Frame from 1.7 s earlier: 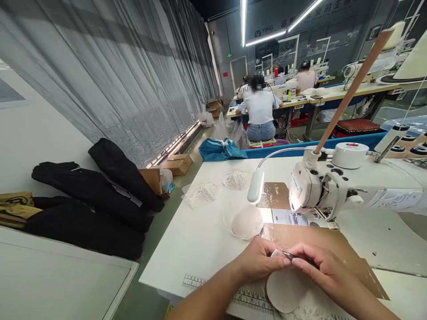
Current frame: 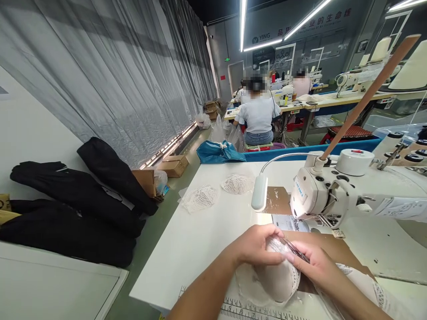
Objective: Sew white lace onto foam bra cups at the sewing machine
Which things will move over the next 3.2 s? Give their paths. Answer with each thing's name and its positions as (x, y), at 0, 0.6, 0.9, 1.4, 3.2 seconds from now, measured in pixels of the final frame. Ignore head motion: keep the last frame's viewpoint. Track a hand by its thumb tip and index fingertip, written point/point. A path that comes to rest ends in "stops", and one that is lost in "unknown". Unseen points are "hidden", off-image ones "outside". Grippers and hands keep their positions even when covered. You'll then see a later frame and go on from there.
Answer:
small metal thread snips: (294, 249) (301, 256) (297, 255) hidden (297, 252)
left hand: (283, 262)/(283, 242) (293, 261)/(284, 264) (294, 263)/(276, 264) (276, 271)/(272, 264) (295, 262)/(287, 265)
right hand: (284, 251)/(285, 263) (293, 254)/(284, 253) (289, 251)/(288, 261) unknown

